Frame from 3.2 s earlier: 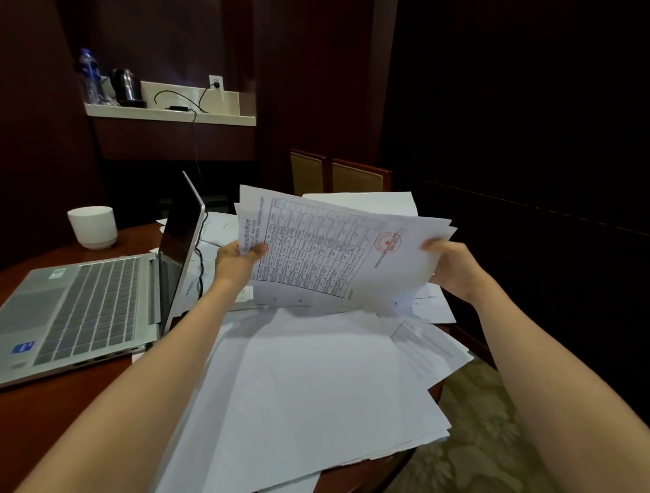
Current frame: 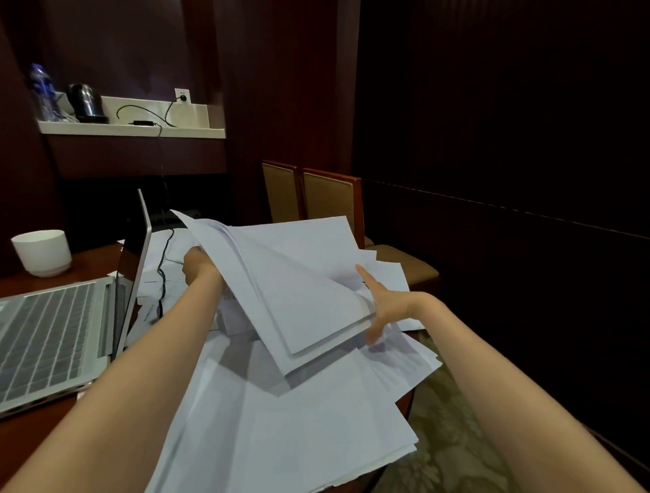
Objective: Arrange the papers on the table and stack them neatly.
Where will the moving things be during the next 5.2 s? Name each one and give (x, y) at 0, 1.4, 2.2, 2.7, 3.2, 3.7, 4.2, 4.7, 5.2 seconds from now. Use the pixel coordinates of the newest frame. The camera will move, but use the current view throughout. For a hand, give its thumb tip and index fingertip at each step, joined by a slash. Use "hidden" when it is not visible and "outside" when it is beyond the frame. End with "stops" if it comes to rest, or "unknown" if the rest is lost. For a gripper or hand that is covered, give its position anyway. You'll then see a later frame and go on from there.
papers with printed table and red stamp: (289, 290) (303, 269) (294, 260) (297, 253) (272, 337) (260, 404) (262, 410) (258, 417) (239, 408)
left hand: (195, 252)/(199, 255) (238, 242)/(231, 235) (235, 244)/(230, 240) (234, 233)/(215, 221) (278, 256)/(275, 246) (278, 330)/(279, 328) (300, 354)/(289, 329) (294, 358)/(288, 336) (261, 335)/(272, 318)
right hand: (360, 339)/(352, 267) (364, 255)/(370, 246) (358, 256)/(361, 246) (362, 243)/(363, 239) (342, 298)/(344, 294) (342, 327)/(343, 318) (380, 322)/(388, 320) (391, 333)/(403, 320) (377, 296)/(386, 284)

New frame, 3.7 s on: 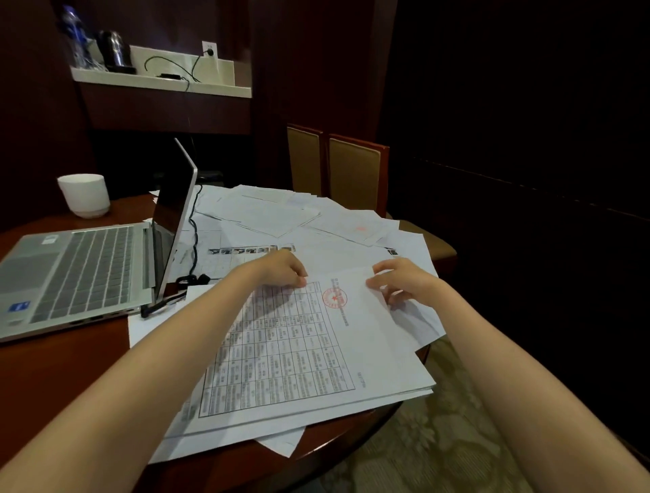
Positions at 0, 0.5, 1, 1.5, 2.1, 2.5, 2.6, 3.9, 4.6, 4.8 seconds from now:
papers with printed table and red stamp: (289, 341) (291, 346) (288, 351) (271, 342) (271, 342) (271, 342) (271, 342) (271, 342) hidden hidden
blank white sheet: (335, 249) (335, 249) (335, 249) (335, 249) (338, 252) (334, 236) (330, 237) (295, 332) (309, 354) (309, 354)
left hand: (306, 281)/(305, 280) (326, 304)/(314, 283) (319, 307)/(313, 288) (289, 284)/(299, 272) (289, 283)/(305, 263) (294, 249)/(307, 241) (284, 241)/(300, 241) (282, 268)/(287, 274) (295, 261)/(302, 258) (309, 251)/(315, 243)
right hand: (367, 284)/(367, 276) (403, 284)/(410, 282) (412, 295)/(424, 285) (402, 259)/(411, 249) (387, 265)/(393, 263) (367, 245)/(368, 246) (364, 237)/(363, 247) (362, 256)/(355, 258) (363, 250)/(365, 248) (374, 239)/(377, 241)

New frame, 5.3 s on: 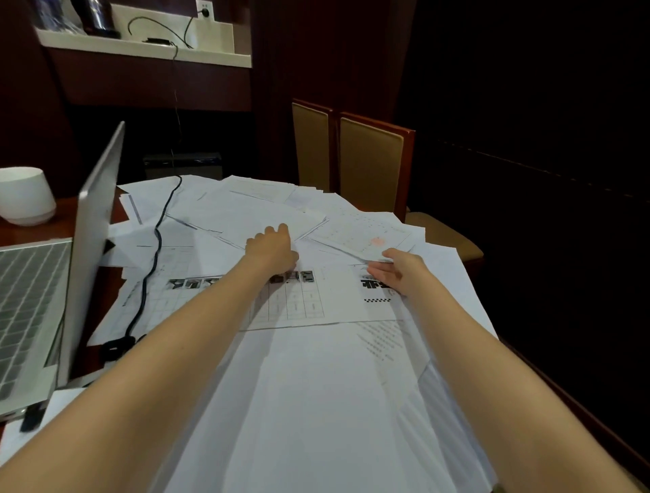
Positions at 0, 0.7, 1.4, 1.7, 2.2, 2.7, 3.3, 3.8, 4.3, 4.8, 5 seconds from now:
bundle of papers with pencil sketches: (310, 226) (303, 226) (310, 258) (318, 251) (348, 232) (353, 235) (340, 246) (346, 270) (337, 314) (311, 352) (301, 400)
left hand: (293, 251)/(282, 232) (267, 236)/(262, 224) (368, 271)/(362, 287) (325, 278)/(320, 257) (247, 204)/(211, 187) (265, 187)/(254, 170) (243, 189)/(236, 175) (232, 192)/(223, 173) (266, 248)/(265, 254) (242, 268)/(220, 291) (215, 336)/(189, 349)
right hand: (378, 256)/(378, 258) (372, 270)/(370, 275) (380, 271)/(365, 276) (378, 293)/(383, 290) (421, 279)/(428, 265) (426, 247)/(437, 226) (420, 248)/(423, 241) (429, 260)/(432, 255) (402, 299)/(395, 300) (408, 325)/(396, 318) (388, 339)/(378, 338)

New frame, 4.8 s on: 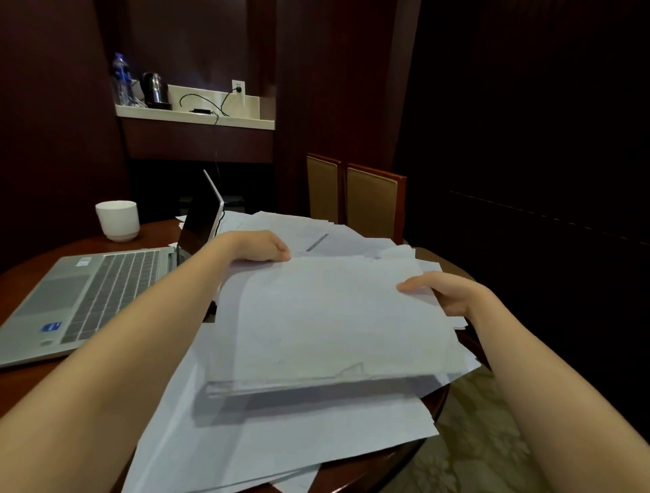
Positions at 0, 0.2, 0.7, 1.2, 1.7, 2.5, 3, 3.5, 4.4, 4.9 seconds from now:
bundle of papers with pencil sketches: (330, 317) (322, 354) (297, 383) (305, 390) stops
papers with dense spreadsheet and gray header: (350, 246) (350, 246) (350, 246) (350, 246) (350, 246) (350, 246) (350, 246) (357, 246) (307, 247) (298, 241)
left hand: (289, 254)/(279, 263) (270, 298)/(253, 306) (269, 323)/(276, 321) (280, 314)/(281, 314) (284, 302)/(294, 292) (292, 271)/(314, 259) (289, 258)/(312, 247) (281, 265)/(291, 262) (276, 259)/(293, 234) (269, 260)/(278, 252)
right hand: (393, 290)/(387, 291) (381, 300)/(375, 302) (356, 311)/(356, 309) (365, 315)/(364, 312) (364, 303)/(370, 302) (357, 280)/(360, 266) (339, 259)/(356, 249) (358, 257)/(352, 252) (360, 250)/(362, 239) (328, 277)/(342, 276)

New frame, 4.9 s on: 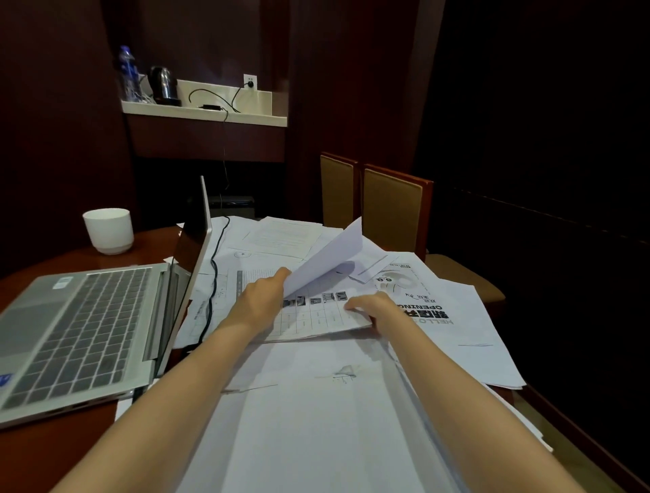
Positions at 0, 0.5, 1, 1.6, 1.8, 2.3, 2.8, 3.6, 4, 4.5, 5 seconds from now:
papers with dense spreadsheet and gray header: (310, 264) (309, 255) (335, 317) (346, 276) (348, 261) (345, 282) (353, 272) (324, 382) (300, 450) (298, 475) (298, 475)
paper with picture table: (300, 317) (308, 315) (329, 355) hidden hidden hidden hidden hidden hidden hidden hidden
bundle of blank white papers: hidden hidden hidden hidden hidden hidden hidden hidden (328, 348) (328, 348) (319, 338)
left hand: (274, 288)/(285, 276) (267, 279)/(279, 265) (299, 330)/(316, 329) (263, 269)/(227, 257) (257, 246)/(252, 238) (268, 250)/(250, 239) (268, 249)/(225, 208) (303, 295)/(312, 289) (282, 361)/(292, 354) (313, 352)/(302, 338) (312, 393)/(296, 362)
right hand: (344, 308)/(361, 304) (374, 295)/(374, 297) (408, 307)/(405, 317) (423, 306)/(426, 291) (420, 300)/(424, 283) (416, 283)/(424, 269) (433, 275)/(431, 264) (417, 358)/(404, 351) (394, 364)/(393, 362) (394, 338)/(395, 334) (354, 344)/(379, 351)

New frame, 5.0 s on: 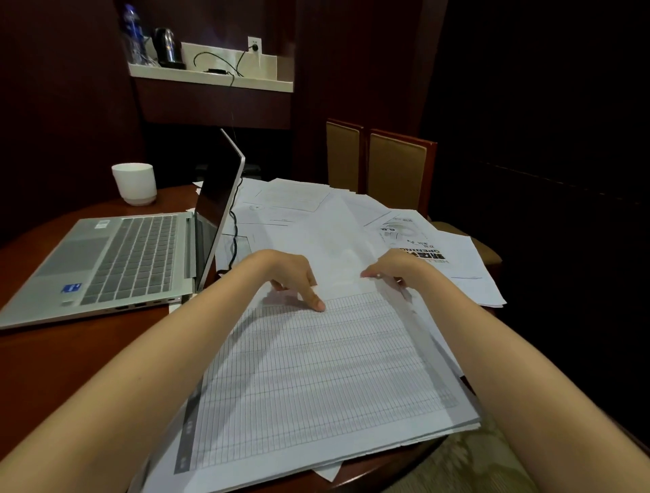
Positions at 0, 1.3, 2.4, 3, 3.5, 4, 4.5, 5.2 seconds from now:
papers with dense spreadsheet and gray header: (315, 366) (285, 358) (338, 353) stops
bundle of blank white papers: (335, 249) (393, 242) (419, 185) (436, 153) (404, 134) (389, 135) (372, 189) (363, 160)
left hand: (327, 305)/(311, 287) (288, 288)/(292, 264) (352, 219)/(341, 170) (348, 157)/(345, 167) (324, 140)/(323, 146) (320, 139)/(310, 127) (329, 168)/(310, 160) (322, 176)/(311, 169)
right hand: (361, 274)/(383, 276) (427, 232)/(439, 237) (455, 201)/(456, 198) (498, 189)/(487, 184) (452, 203)/(445, 187) (426, 199)/(426, 187) (414, 209)/(425, 191) (415, 225)/(418, 224)

